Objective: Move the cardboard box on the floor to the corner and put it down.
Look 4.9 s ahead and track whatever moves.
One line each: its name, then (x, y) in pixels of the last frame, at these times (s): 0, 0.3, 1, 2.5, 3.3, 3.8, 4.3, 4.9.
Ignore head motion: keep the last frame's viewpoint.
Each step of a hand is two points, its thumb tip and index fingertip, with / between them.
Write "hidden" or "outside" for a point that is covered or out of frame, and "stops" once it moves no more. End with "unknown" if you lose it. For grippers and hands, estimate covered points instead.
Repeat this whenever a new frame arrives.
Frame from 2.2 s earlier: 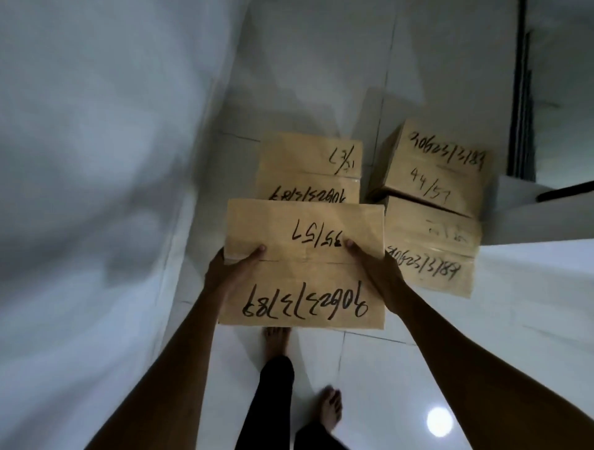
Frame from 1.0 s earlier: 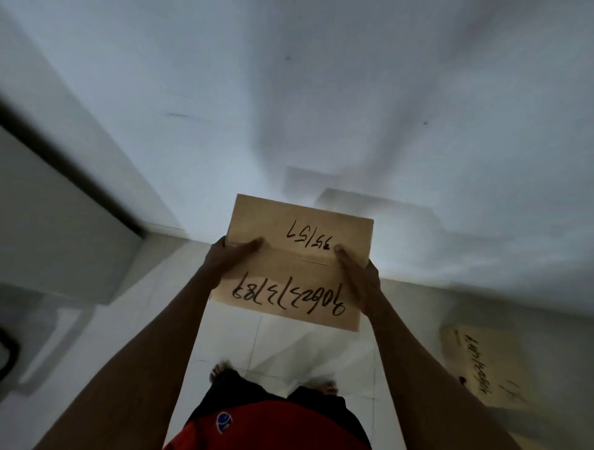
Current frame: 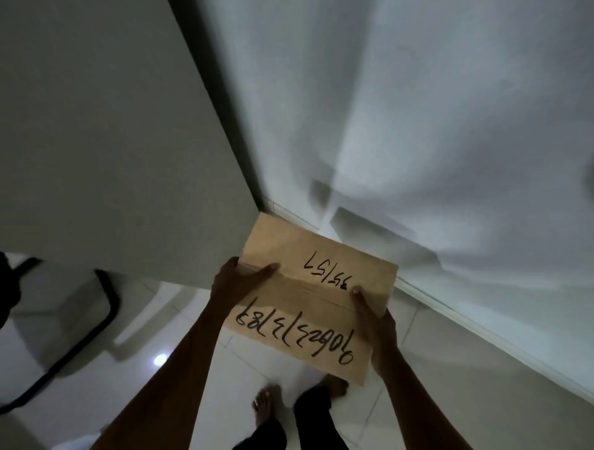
cardboard box marked 35/57: (314, 295) (298, 293) (288, 249) (281, 230) stops
left hand: (280, 264)/(248, 262) (273, 257)/(254, 255) (261, 254)/(257, 235) outside outside outside outside outside
right hand: (351, 289)/(358, 294) (318, 276)/(324, 287) (302, 244)/(309, 254) outside outside outside outside outside

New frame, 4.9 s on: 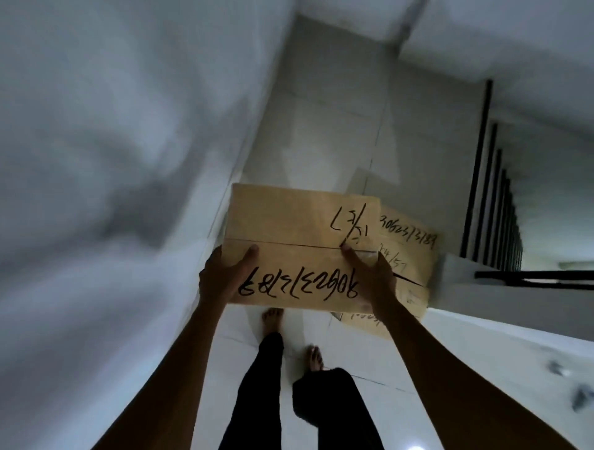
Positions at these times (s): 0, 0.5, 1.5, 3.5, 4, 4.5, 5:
cardboard box marked 15/57: (303, 246) (198, 444) outside outside outside stops
left hand: (255, 249)/(231, 251) outside unknown
right hand: (345, 244)/(357, 254) (254, 423)/(284, 365) outside outside outside outside outside

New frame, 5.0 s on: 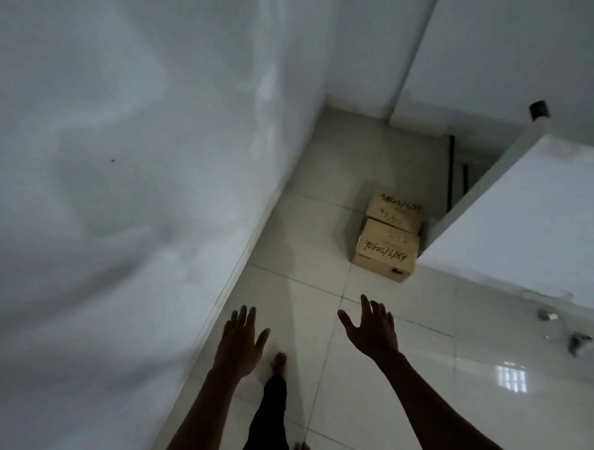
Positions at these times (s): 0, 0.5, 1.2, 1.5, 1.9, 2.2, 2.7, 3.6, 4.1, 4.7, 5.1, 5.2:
cardboard box marked 21/57: (386, 249) (386, 249) (386, 249) (386, 251) (384, 235) (377, 196) (326, 223) outside outside outside outside outside
left hand: (271, 320)/(253, 299) (343, 225)/(333, 213) (371, 224)/(360, 217) (369, 235)/(358, 236) (370, 212)/(360, 222) (357, 174)/(346, 188) (304, 230)/(294, 246) outside outside outside outside outside
right hand: (344, 307)/(368, 292) (400, 229)/(418, 233) (400, 234)/(414, 236) (399, 242)/(410, 254) (403, 225)/(411, 237) (401, 179)/(410, 190) (348, 196)/(354, 196) outside/(192, 435) outside/(182, 439) outside/(182, 432) outside/(174, 439) outside/(176, 436)

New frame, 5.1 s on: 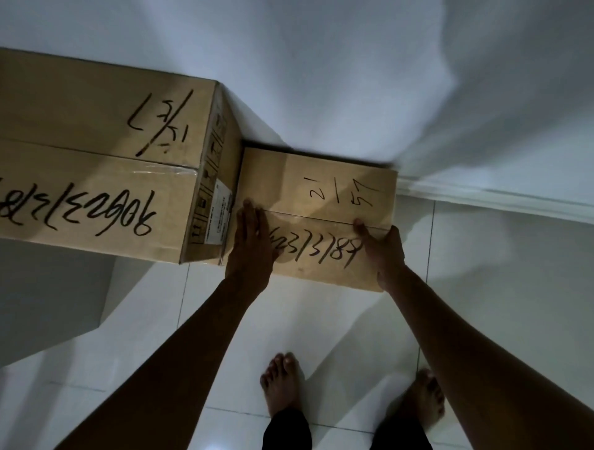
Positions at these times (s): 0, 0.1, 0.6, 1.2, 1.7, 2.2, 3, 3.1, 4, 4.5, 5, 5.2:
cardboard box marked 21/57: (313, 218) (312, 218) (283, 212) stops

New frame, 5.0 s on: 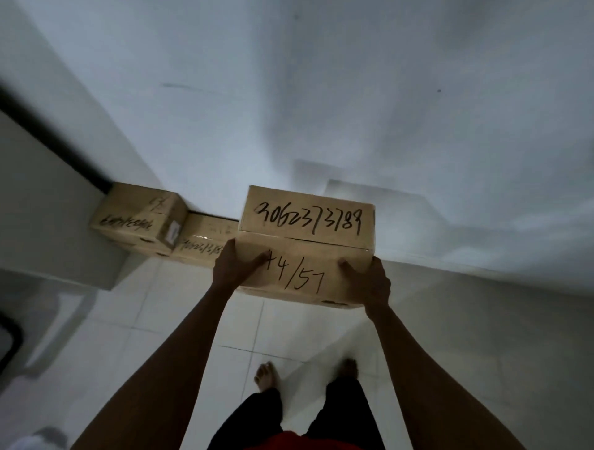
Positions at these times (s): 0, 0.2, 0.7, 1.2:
cardboard box marked 44/57: (305, 244) (247, 232) (218, 228) (210, 230)
left hand: (275, 252)/(245, 241) (210, 236)/(189, 231) (186, 232)/(171, 224) (183, 234)/(170, 223)
right hand: (339, 256)/(365, 257) (274, 238)/(301, 239) (227, 233)/(249, 230) (212, 233)/(234, 234)

